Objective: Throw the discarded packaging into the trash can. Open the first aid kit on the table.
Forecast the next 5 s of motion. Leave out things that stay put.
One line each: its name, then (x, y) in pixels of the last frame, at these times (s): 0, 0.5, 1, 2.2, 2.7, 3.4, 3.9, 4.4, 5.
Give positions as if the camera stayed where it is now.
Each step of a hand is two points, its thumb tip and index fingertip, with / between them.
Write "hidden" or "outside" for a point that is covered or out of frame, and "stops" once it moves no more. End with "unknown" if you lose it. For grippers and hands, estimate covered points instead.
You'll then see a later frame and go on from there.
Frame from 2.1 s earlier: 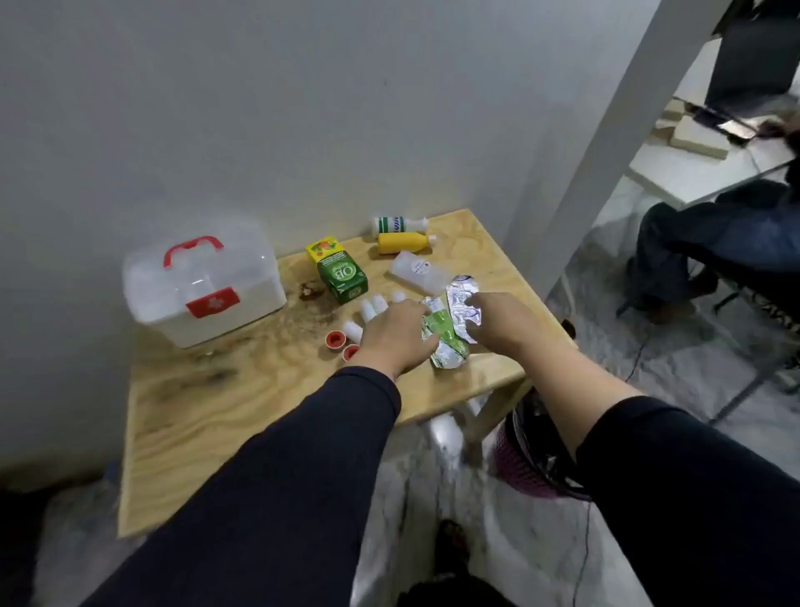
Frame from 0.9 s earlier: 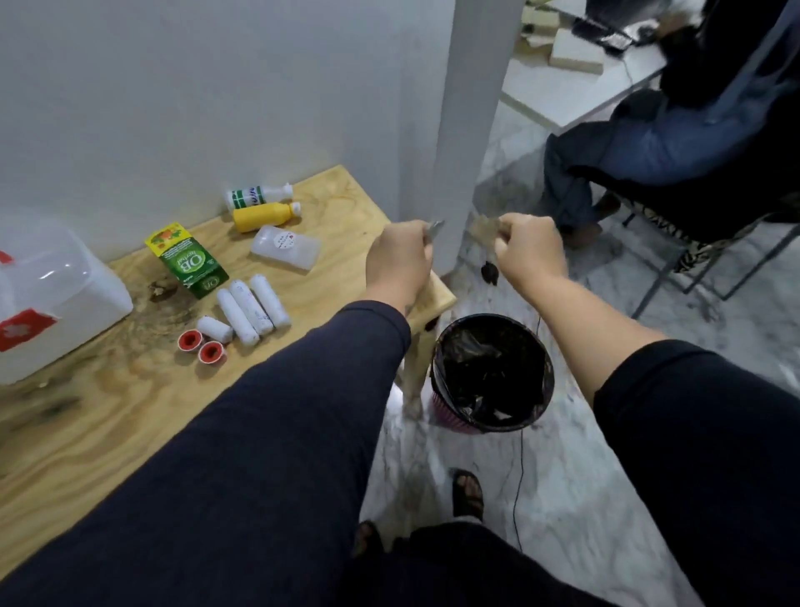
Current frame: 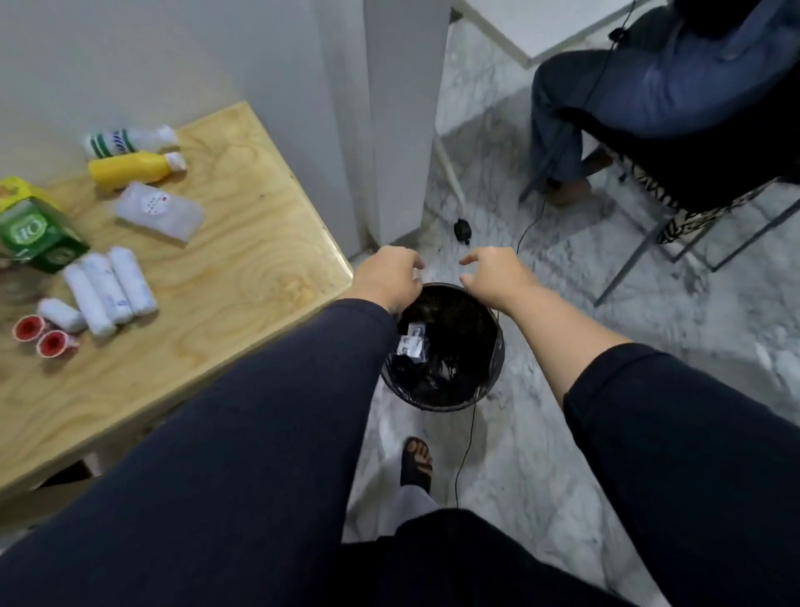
left hand: (416, 275)/(421, 261) (150, 282)/(164, 253) outside outside outside outside outside outside outside
right hand: (462, 272)/(460, 258) (231, 251)/(232, 228) outside outside outside outside outside outside outside

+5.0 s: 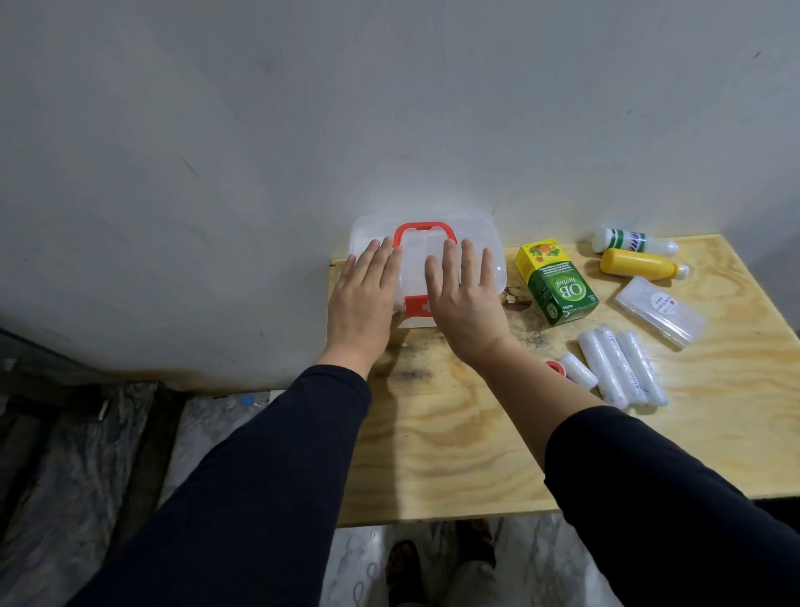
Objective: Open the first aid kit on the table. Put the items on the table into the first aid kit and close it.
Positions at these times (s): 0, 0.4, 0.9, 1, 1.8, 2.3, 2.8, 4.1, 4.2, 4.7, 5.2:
green and yellow medicine box: (556, 282) (556, 282) (556, 282) (556, 282) (556, 282) (556, 282) (556, 282) (545, 238) (539, 231) (454, 279) (432, 286)
left hand: (392, 303)/(388, 243) (395, 298)/(390, 242) (410, 309)/(393, 245) (416, 312)/(390, 247) (370, 180)/(398, 132) (405, 198)/(384, 116) (408, 178)/(378, 100) (413, 306)/(393, 268) stops
right hand: (448, 284)/(445, 264) (442, 302)/(438, 261) (453, 310)/(442, 292) (455, 310)/(441, 293) (453, 323)/(460, 277) (450, 327)/(451, 285) (459, 343)/(454, 295) (567, 275)/(587, 227) (566, 265)/(577, 208) (476, 279)/(470, 251) (443, 300)/(431, 272)

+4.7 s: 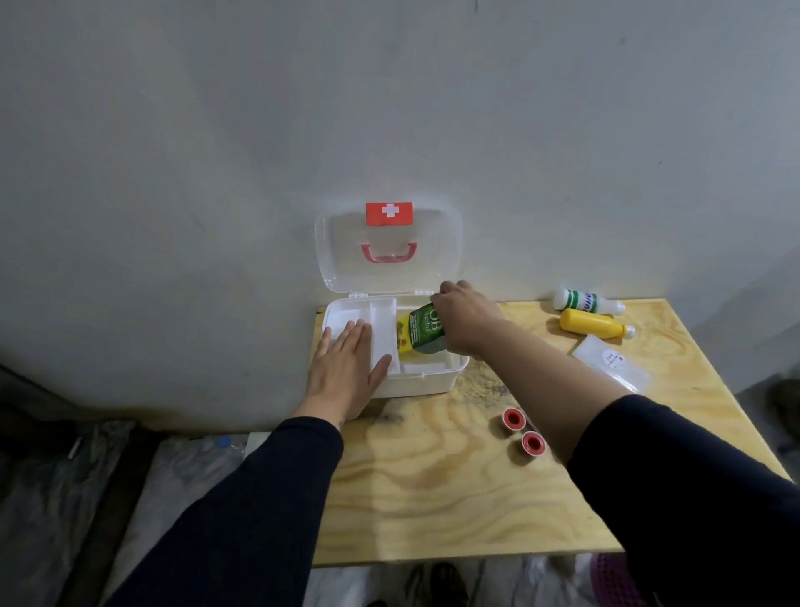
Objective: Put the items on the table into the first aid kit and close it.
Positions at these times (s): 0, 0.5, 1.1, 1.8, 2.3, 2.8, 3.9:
green and yellow medicine box: (422, 329) (405, 335) (407, 344) stops
clear plastic bottle: (611, 364) (611, 364) (611, 364) (608, 363) (554, 325) (427, 324) (401, 328)
left hand: (387, 351)/(366, 318) (387, 349)/(367, 315) (386, 352)/(367, 318) (379, 352)/(356, 327) (390, 354)/(360, 314) (377, 367)/(341, 321) (390, 367)/(363, 312)
right hand: (442, 330)/(438, 306) (415, 347)/(406, 322) (467, 317)/(470, 294) (627, 392)/(630, 369) (576, 358)/(582, 329) (459, 336)/(449, 306) (412, 327)/(425, 306)

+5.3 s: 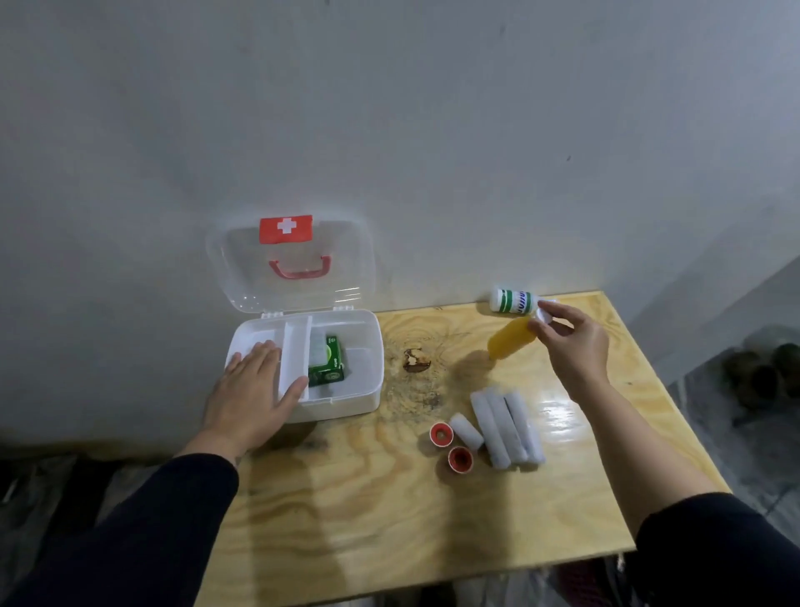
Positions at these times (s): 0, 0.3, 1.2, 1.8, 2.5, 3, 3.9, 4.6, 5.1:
yellow bottle with white cap: (514, 335) (421, 300) (352, 337) stops
white bottle with green label: (516, 302) (516, 302) (516, 302) (516, 302) (525, 318) (371, 324) (344, 367) stops
pair of long white gauze rolls: (515, 427) (515, 427) (515, 427) (515, 427) (515, 427) (515, 427) (515, 427) (497, 398) (404, 324)
left hand: (303, 375)/(274, 343) (302, 373)/(276, 342) (303, 376)/(275, 341) (292, 372)/(267, 349) (299, 370)/(273, 346) (300, 377)/(272, 340) (294, 397)/(272, 350) stops
right hand: (530, 319)/(539, 303) (436, 281)/(446, 259) (372, 299)/(381, 281) (549, 314)/(555, 292) (540, 307)/(545, 288) (382, 298)/(390, 274) (428, 343)/(436, 330) (500, 396)/(504, 391) (390, 316)/(414, 275)

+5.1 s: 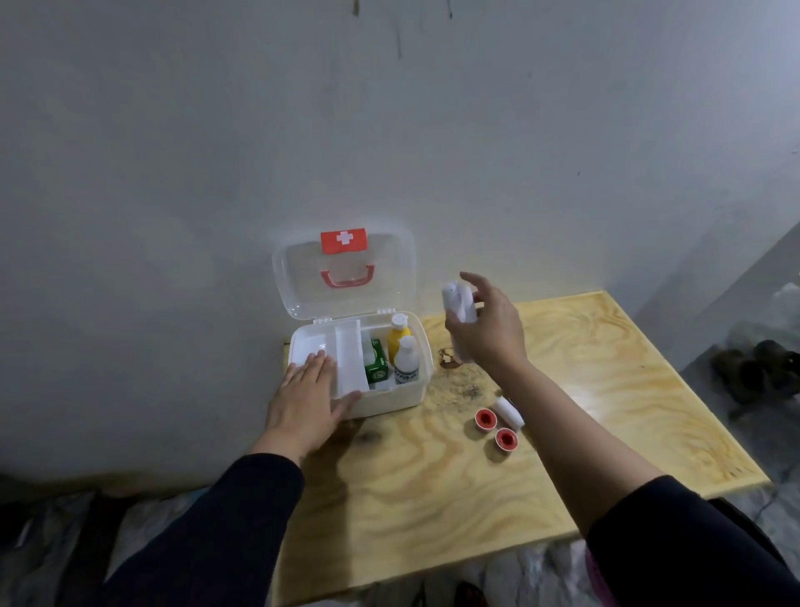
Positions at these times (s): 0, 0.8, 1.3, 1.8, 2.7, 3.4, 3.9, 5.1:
pair of long white gauze rolls: (460, 313) (374, 360) (376, 367) stops
long white gauze roll: (528, 408) (528, 408) (528, 408) (498, 379) (433, 318) (333, 319) (347, 356) (347, 356)
short white gauze roll: (509, 412) (509, 412) (508, 412) (506, 412) (426, 337) (314, 380) stops
pair of red and white tape rolls: (496, 429) (496, 429) (496, 429) (496, 429) (496, 429) hidden hidden (470, 404)
left hand: (359, 385)/(331, 351) (360, 385)/(329, 347) (359, 387)/(329, 355) (359, 386)/(329, 350) (352, 393)/(288, 340) (353, 393)/(303, 350) (350, 392)/(296, 350) (353, 398)/(300, 356)
right hand: (447, 308)/(463, 272) (372, 372)/(369, 345) (404, 343)/(397, 318) (505, 404)/(502, 393) (417, 331)/(430, 327) (345, 340)/(331, 329) (372, 325)/(362, 314) (466, 401)/(454, 388)

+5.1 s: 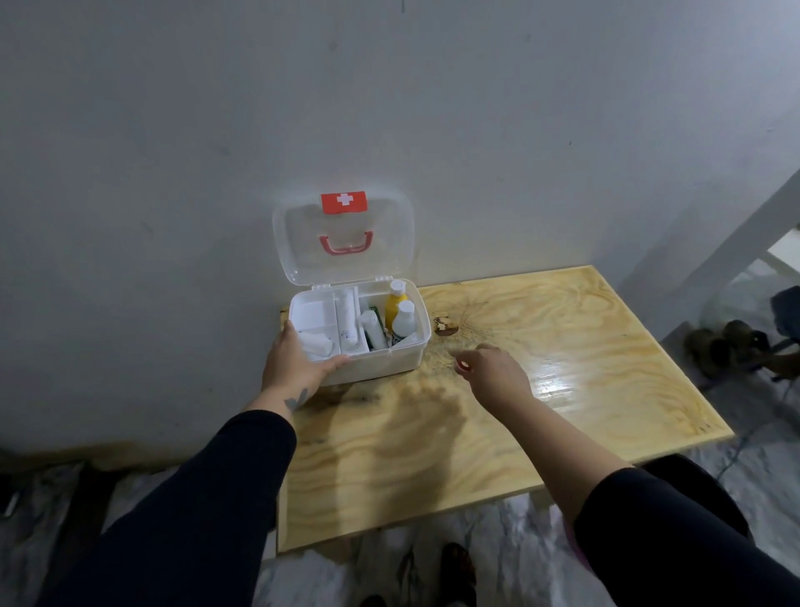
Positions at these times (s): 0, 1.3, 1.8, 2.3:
pair of red and white tape rolls: (464, 364) (307, 304) stops
left hand: (352, 358)/(299, 319) (354, 349)/(308, 308) (355, 354)/(311, 314) (258, 294)/(300, 314)
right hand: (460, 362)/(448, 350) (325, 282)/(305, 273) (352, 209)/(341, 194) (374, 300)/(362, 283)

